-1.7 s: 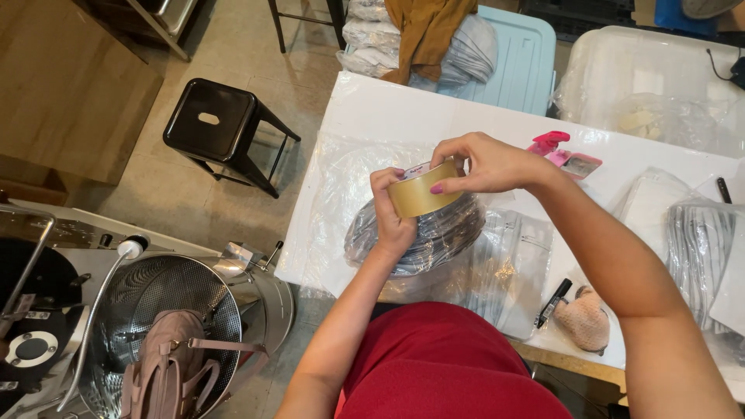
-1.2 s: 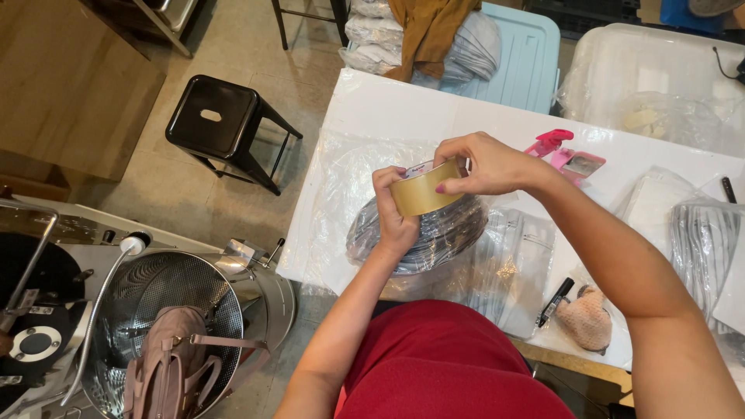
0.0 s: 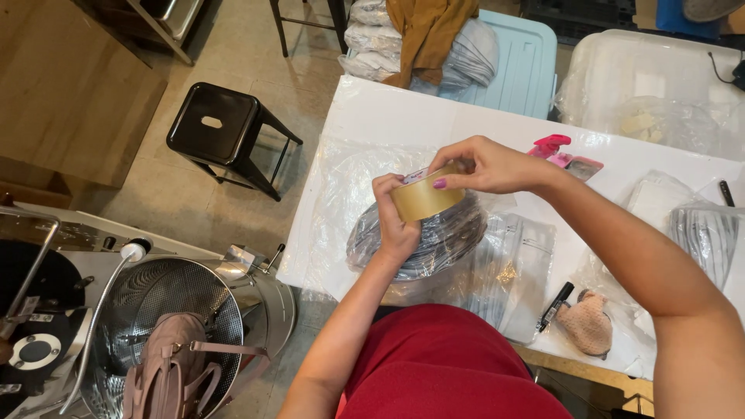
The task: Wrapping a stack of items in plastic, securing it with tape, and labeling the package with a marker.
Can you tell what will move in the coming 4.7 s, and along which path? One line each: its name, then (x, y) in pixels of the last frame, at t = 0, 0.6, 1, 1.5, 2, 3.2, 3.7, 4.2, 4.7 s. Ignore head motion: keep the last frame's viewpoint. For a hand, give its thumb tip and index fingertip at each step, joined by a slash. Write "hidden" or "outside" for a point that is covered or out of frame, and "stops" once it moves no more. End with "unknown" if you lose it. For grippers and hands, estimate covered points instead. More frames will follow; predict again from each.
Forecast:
roll of clear packing tape: (427, 192) (395, 169) (396, 180) (400, 182) (400, 181) (402, 180) (406, 181) (427, 188) (422, 185)
left hand: (419, 197)/(400, 187) (431, 188)/(376, 182) (432, 199)/(355, 169) (436, 203)/(359, 168) (437, 202)/(360, 167) (434, 204)/(364, 156) (434, 206)/(370, 154) (447, 219)/(397, 152) (423, 202)/(373, 150)
right hand: (430, 184)/(424, 181) (408, 164)/(395, 163) (418, 178)/(396, 168) (424, 177)/(401, 170) (427, 180)/(405, 164) (424, 191)/(420, 176) (427, 190)/(427, 186) (428, 202)/(420, 179) (438, 186)/(437, 180)

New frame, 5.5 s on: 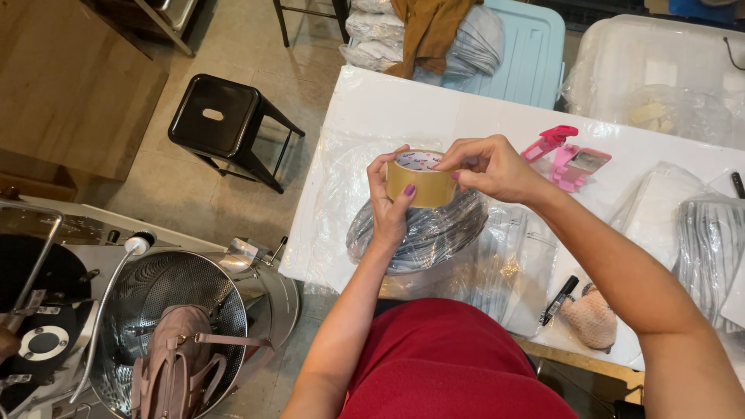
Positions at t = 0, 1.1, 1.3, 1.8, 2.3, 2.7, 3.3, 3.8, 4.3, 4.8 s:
roll of clear packing tape: (421, 178) (416, 180) (414, 180) (415, 181) (412, 173) (416, 162) (419, 174) stops
left hand: (412, 186)/(392, 156) (401, 183)/(388, 156) (396, 181)/(386, 155) (399, 184)/(387, 156) (399, 184)/(380, 164) (424, 189)/(381, 178) (437, 200)/(384, 167) stops
right hand: (449, 177)/(437, 170) (436, 178)/(429, 171) (440, 176)/(430, 171) (440, 179)/(432, 172) (428, 166)/(429, 139) (422, 169)/(419, 150) (428, 171)/(430, 169) stops

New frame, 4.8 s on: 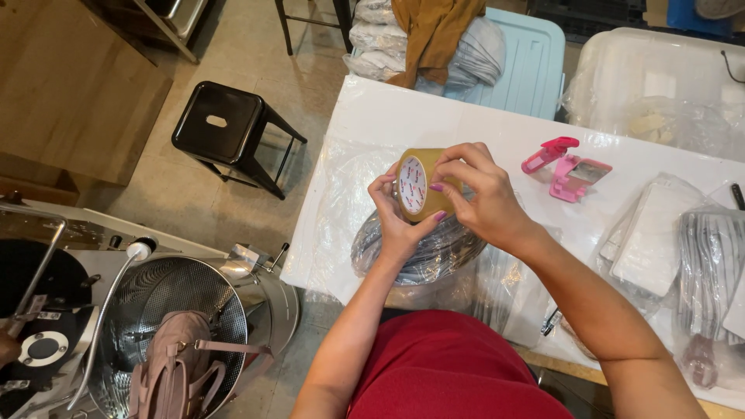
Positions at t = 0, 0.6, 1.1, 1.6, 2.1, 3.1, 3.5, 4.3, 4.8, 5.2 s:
left hand: (443, 213)/(392, 180) (444, 211)/(381, 164) (447, 214)/(386, 161) (453, 217)/(396, 162) stops
right hand: (434, 181)/(436, 183) (421, 196)/(432, 154) (425, 200)/(436, 157) (438, 200)/(447, 161) (436, 201)/(449, 160) (443, 201)/(453, 160) (443, 204)/(452, 161) (429, 208)/(437, 189) (447, 193)/(451, 186) (449, 194)/(453, 188)

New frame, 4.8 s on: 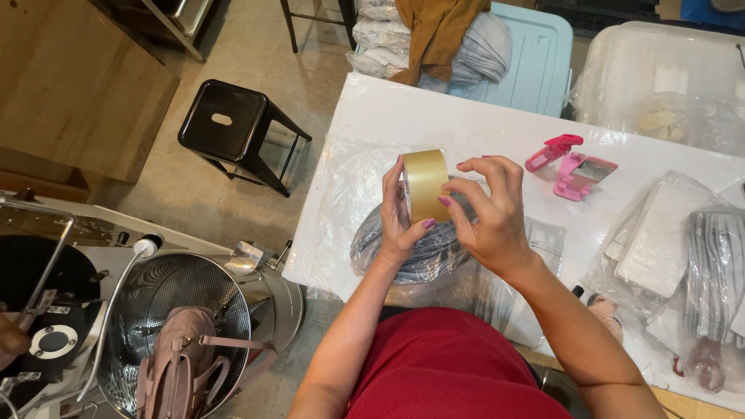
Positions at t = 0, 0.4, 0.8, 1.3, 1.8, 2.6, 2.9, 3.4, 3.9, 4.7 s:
roll of clear packing tape: (425, 186) (425, 186) (426, 187) (434, 209) (428, 206) (430, 205) (432, 208) (432, 207) (432, 207) (425, 205)
left hand: (434, 224)/(399, 156) (437, 223)/(398, 157) (437, 222)/(399, 157) (427, 232)/(396, 156) (411, 217)/(394, 157) (422, 218)/(397, 157) (421, 220)/(399, 161) (425, 218)/(400, 165) (423, 215)/(399, 166) (403, 198)/(404, 162)
right hand: (444, 193)/(448, 186) (446, 193)/(450, 187) (446, 194)/(451, 194) (445, 216)/(447, 197) (448, 203)/(439, 194) (456, 200)/(449, 196) (457, 200)/(452, 199) (459, 205)/(454, 200) (467, 201)/(453, 199) (451, 190)/(448, 201)

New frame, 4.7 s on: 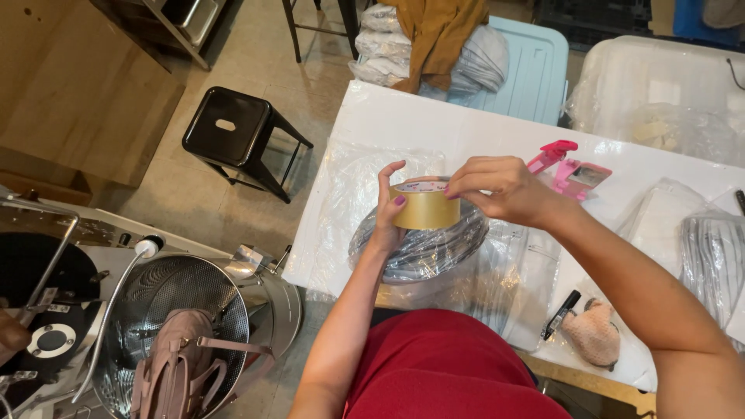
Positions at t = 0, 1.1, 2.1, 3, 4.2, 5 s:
roll of clear packing tape: (425, 204) (431, 179) (520, 191) (444, 167) (416, 188) (421, 183)
plastic-wrapped stack of silver pouches: (419, 233) (419, 233) (414, 260) (425, 257) (407, 251) (410, 249)
left hand: (404, 198)/(404, 164) (370, 168)/(388, 152) (432, 213)/(437, 214) (411, 212)/(426, 194) (478, 231)/(463, 197) (435, 237)/(427, 212)
right hand: (449, 189)/(447, 199) (447, 148)/(446, 155) (547, 175)/(552, 182) (457, 153)/(457, 155) (421, 193)/(426, 196) (429, 179)/(431, 185)

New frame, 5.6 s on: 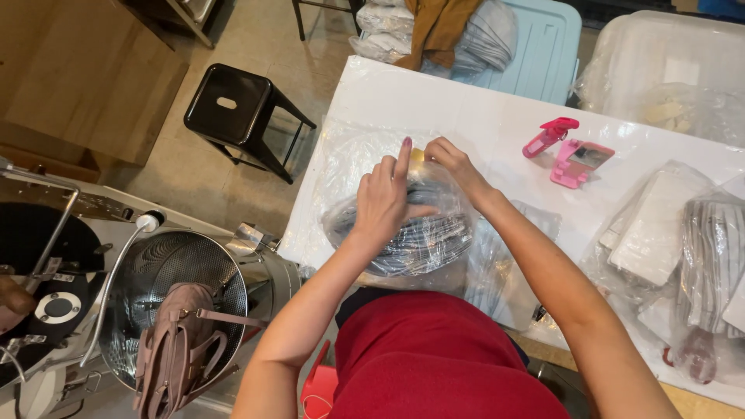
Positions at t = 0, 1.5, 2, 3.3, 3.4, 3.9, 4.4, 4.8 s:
roll of clear packing tape: (419, 163) (395, 211) (375, 227) (400, 294) (404, 301) (404, 303) (411, 309) (414, 319)
left hand: (439, 209)/(407, 140) (419, 283)/(369, 226) (412, 247)/(389, 243) (406, 271)/(409, 285) (404, 276)/(411, 286) (407, 273)/(413, 279) (406, 282)/(398, 278) (413, 292)/(399, 272)
right hand: (425, 159)/(427, 163) (422, 172)/(420, 174) (384, 197)/(382, 204) (404, 198)/(401, 198) (404, 203)/(403, 203) (399, 214)/(398, 205) (397, 239)/(403, 238) (398, 254)/(399, 238)

